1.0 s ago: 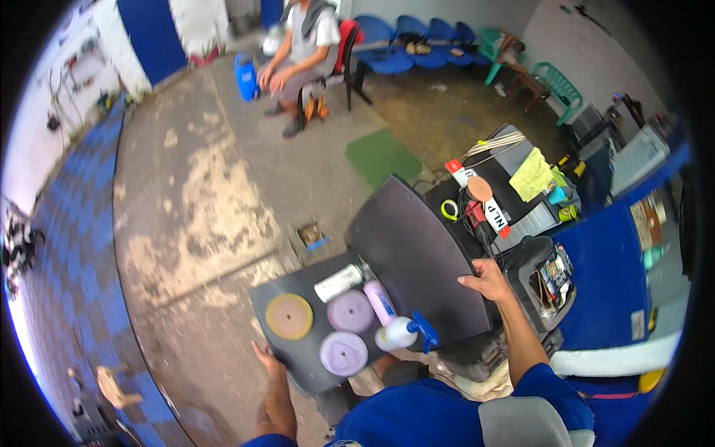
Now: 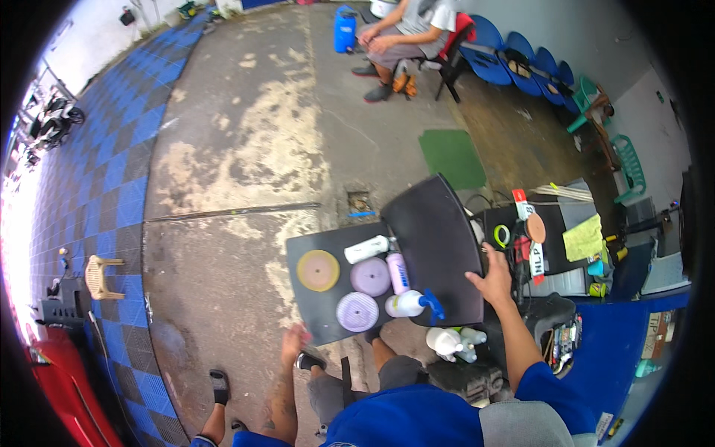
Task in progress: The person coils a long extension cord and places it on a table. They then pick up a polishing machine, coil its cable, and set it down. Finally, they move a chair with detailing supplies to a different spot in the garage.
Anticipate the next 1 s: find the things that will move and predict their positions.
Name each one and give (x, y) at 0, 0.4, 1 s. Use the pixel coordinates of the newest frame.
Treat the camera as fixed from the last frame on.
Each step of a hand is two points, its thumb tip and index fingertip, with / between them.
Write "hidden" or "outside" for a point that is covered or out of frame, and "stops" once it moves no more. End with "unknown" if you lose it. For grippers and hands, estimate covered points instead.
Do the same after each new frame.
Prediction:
left hand: (298, 325)/(305, 326) (299, 408)/(301, 405) (268, 427)/(274, 426)
right hand: (473, 272)/(488, 250) (321, 380)/(318, 361) (241, 352)/(236, 328)

